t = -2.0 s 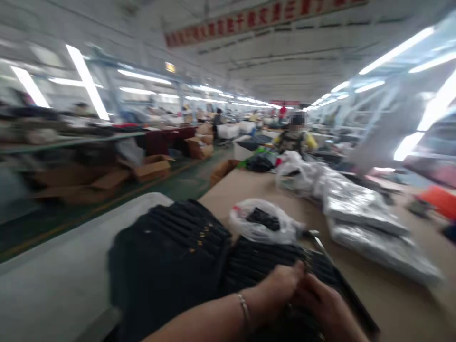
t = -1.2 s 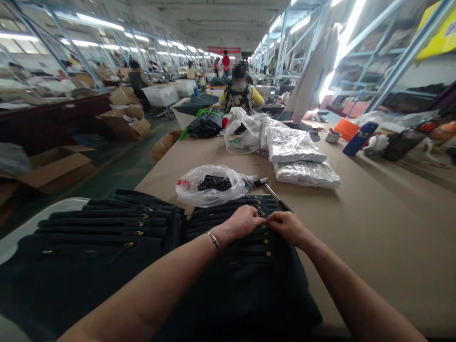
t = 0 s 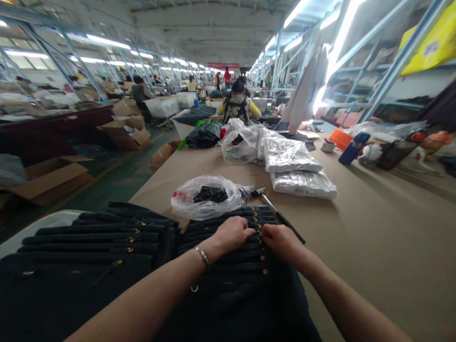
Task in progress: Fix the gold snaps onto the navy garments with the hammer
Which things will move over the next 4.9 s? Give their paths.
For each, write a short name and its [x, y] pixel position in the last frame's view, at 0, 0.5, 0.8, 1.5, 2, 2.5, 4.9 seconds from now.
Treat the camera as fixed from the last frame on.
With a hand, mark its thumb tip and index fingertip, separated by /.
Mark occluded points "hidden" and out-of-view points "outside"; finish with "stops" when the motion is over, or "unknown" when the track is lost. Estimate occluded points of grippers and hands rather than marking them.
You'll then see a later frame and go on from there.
left hand: [254, 231]/[245, 236] [251, 211]/[254, 231] [262, 220]/[255, 238] [260, 241]/[254, 247] [257, 245]/[253, 250] [258, 247]/[254, 253] unknown
right hand: [264, 237]/[263, 241] [243, 240]/[240, 240] [254, 229]/[256, 235] [269, 242]/[266, 245] [269, 247]/[267, 252] [271, 250]/[269, 256] [264, 234]/[261, 240]

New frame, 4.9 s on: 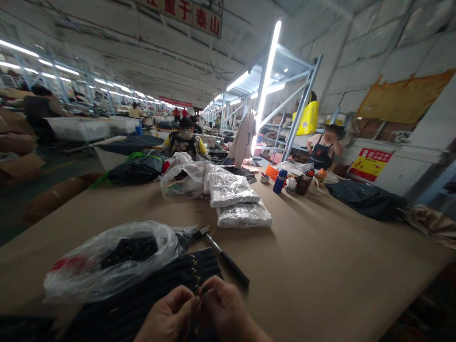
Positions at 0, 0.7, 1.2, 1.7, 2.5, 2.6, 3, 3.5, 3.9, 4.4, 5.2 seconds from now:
hammer with black handle and yellow tip: [221, 253] [221, 253] [221, 253] [221, 253] [221, 253] [221, 253] [221, 253] [221, 253] [221, 253] [223, 255] [232, 268]
right hand: [202, 290]/[199, 300] [207, 327]/[207, 333] [213, 324]/[207, 330] [209, 317]/[208, 323] [201, 312]/[202, 317] [203, 320]/[205, 332] outside outside outside [231, 289]/[229, 286] [239, 289]/[237, 285]

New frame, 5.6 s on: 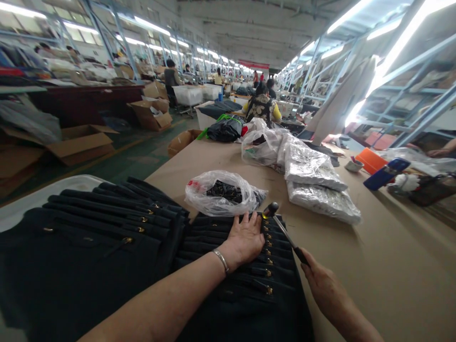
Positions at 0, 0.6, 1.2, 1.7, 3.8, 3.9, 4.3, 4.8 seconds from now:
hammer with black handle and yellow tip: [291, 243] [302, 241] [296, 259] [301, 260] hidden [305, 294] [313, 280] [320, 285]
left hand: [263, 234]/[261, 217] [263, 234]/[261, 218] [263, 234]/[261, 218] [255, 230]/[259, 217] [257, 263]/[262, 244] [260, 266]/[264, 245] stops
right hand: [304, 263]/[296, 250] [310, 266]/[305, 249] [312, 286]/[305, 268] [314, 287]/[305, 269] unknown

